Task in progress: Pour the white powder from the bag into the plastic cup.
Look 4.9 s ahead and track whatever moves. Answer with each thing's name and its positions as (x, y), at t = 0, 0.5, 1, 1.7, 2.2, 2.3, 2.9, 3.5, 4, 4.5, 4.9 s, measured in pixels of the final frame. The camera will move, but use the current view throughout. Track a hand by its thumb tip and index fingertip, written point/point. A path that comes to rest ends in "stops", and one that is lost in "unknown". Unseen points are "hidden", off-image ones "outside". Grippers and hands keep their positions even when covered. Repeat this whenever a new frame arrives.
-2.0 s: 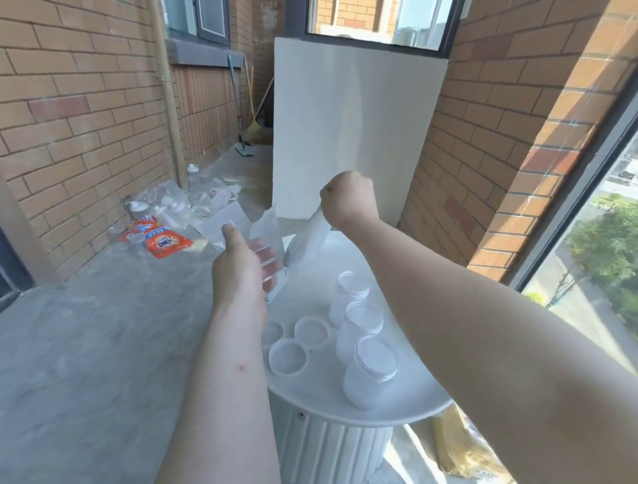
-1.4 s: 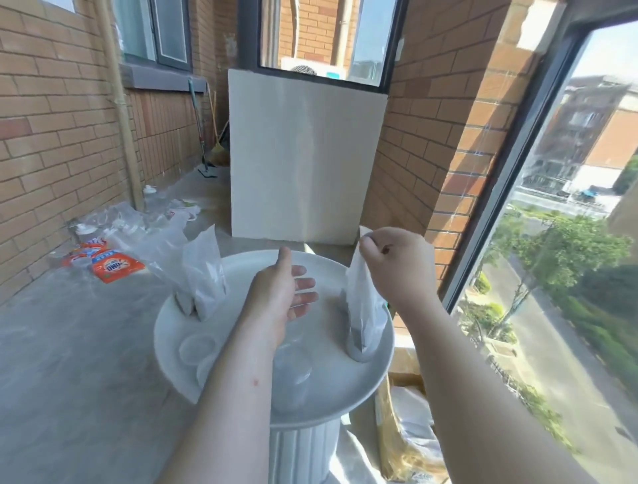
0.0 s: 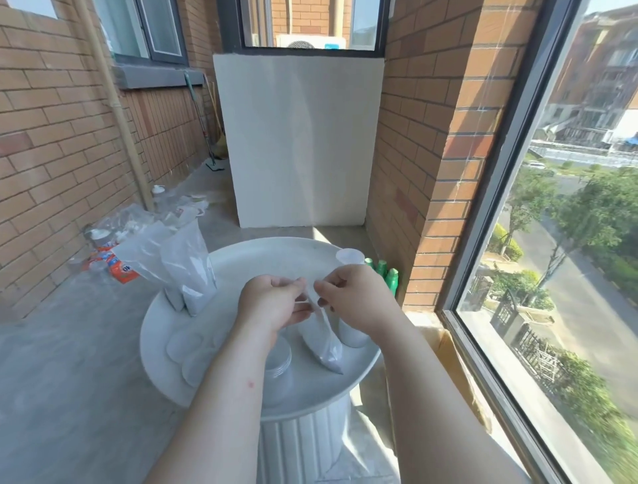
translucent plastic bag of white powder: (321, 332) (323, 334) (322, 335) (322, 332) (322, 333) (322, 333) (323, 333) (324, 332) (322, 321) (330, 336) (332, 326)
left hand: (304, 280)/(301, 288) (303, 279)/(306, 287) (308, 286)/(302, 289) (300, 298)/(300, 288) (311, 301)/(302, 288) (316, 302)/(303, 288) (308, 302)/(284, 282) (301, 296)/(279, 284) (280, 291)/(272, 283) (350, 303)/(339, 291) (326, 280)/(330, 290)
right hand: (322, 282)/(323, 298) (305, 280)/(326, 310) (320, 301)/(322, 312) (310, 307)/(323, 313) (311, 302)/(337, 321) (316, 301)/(343, 312) (329, 300)/(351, 303) (334, 292)/(352, 300) (360, 281)/(375, 292) (358, 285)/(370, 295) (366, 270)/(369, 304)

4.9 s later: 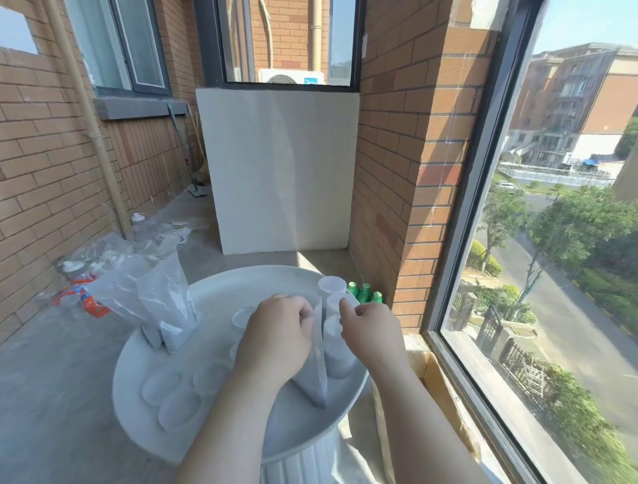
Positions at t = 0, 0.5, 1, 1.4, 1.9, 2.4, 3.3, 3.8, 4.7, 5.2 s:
translucent plastic bag of white powder: (314, 359) (321, 320) (309, 307) (317, 292) (313, 315) (309, 326) (293, 336) (287, 340) stops
left hand: (306, 313)/(311, 322) (309, 257)/(314, 259) (293, 273)/(300, 278) (249, 329)/(258, 315) (337, 375)/(334, 356) (342, 371)/(343, 348) (332, 383)/(334, 350) (332, 380)/(335, 350) (334, 381)/(337, 348) (333, 380)/(338, 345)
right hand: (346, 299)/(351, 335) (342, 308)/(321, 366) (329, 305)/(290, 334) (372, 283)/(333, 296) (389, 285)/(349, 313) (375, 286)/(353, 312) (345, 293)/(341, 315) (338, 292)/(337, 316) (335, 290)/(330, 313) (335, 290)/(330, 312)

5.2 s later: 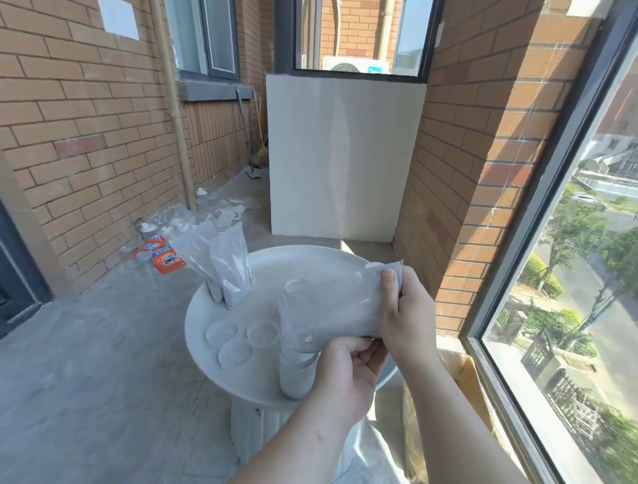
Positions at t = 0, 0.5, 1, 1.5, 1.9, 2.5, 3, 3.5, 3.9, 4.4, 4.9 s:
translucent plastic bag of white powder: (334, 307) (335, 306) (332, 305) (327, 301) (324, 303) stops
left hand: (375, 350)/(383, 320) (375, 346)/(381, 318) (374, 344)/(379, 318) (368, 349)/(372, 329) (369, 350)/(372, 330) (375, 338)/(375, 314) (377, 334)/(381, 311) (375, 338)/(379, 315) (373, 340)/(375, 315) (374, 339)/(377, 316) (377, 336)/(383, 311)
right hand: (389, 267)/(380, 288) (404, 268)/(384, 279) (395, 272)/(385, 280) (384, 260)/(375, 267) (380, 258)/(375, 274) (373, 265)/(369, 277) (379, 280)/(376, 291) (380, 270)/(373, 281) (380, 268)/(375, 281) (378, 271)/(375, 285) (382, 281)/(378, 296)

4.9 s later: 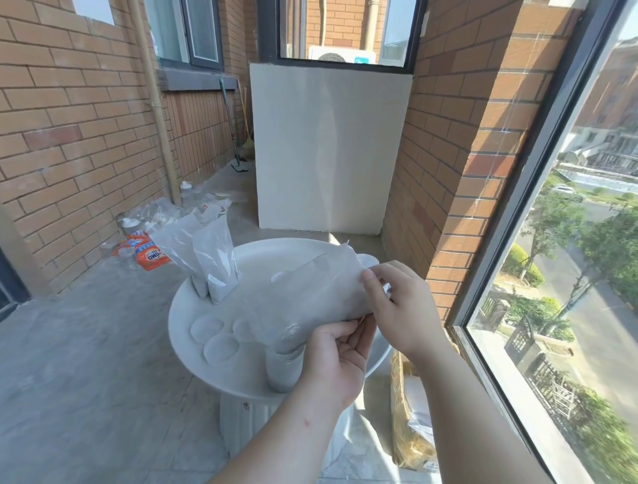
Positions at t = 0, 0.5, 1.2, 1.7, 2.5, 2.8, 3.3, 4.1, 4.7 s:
right hand: (367, 272)/(363, 287) (371, 266)/(367, 277) (366, 263)/(363, 275) (367, 262)/(364, 273) (366, 266)/(365, 280) (366, 273)/(365, 286) (364, 266)/(362, 279) (365, 261)/(364, 276) (361, 261)/(359, 274)

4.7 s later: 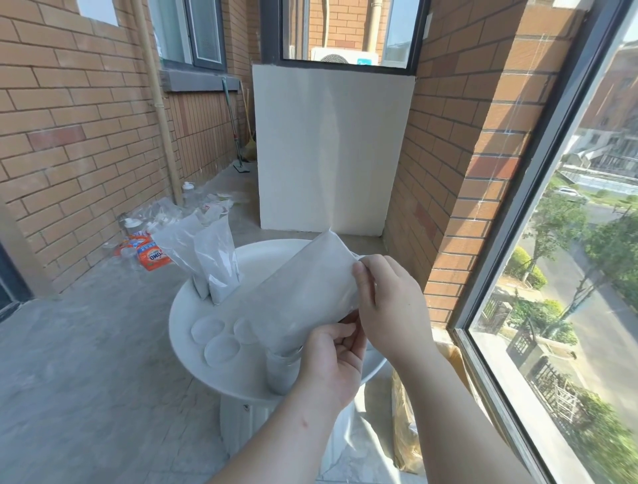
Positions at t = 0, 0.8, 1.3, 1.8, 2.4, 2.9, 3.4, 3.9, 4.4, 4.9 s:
right hand: (363, 263)/(360, 276) (361, 261)/(362, 273) (359, 262)/(360, 273) (358, 264)/(360, 275) (359, 265)/(359, 275) (370, 276)/(366, 287) (368, 268)/(364, 277) (362, 264)/(360, 272) (359, 264)/(354, 272) (357, 265)/(353, 273)

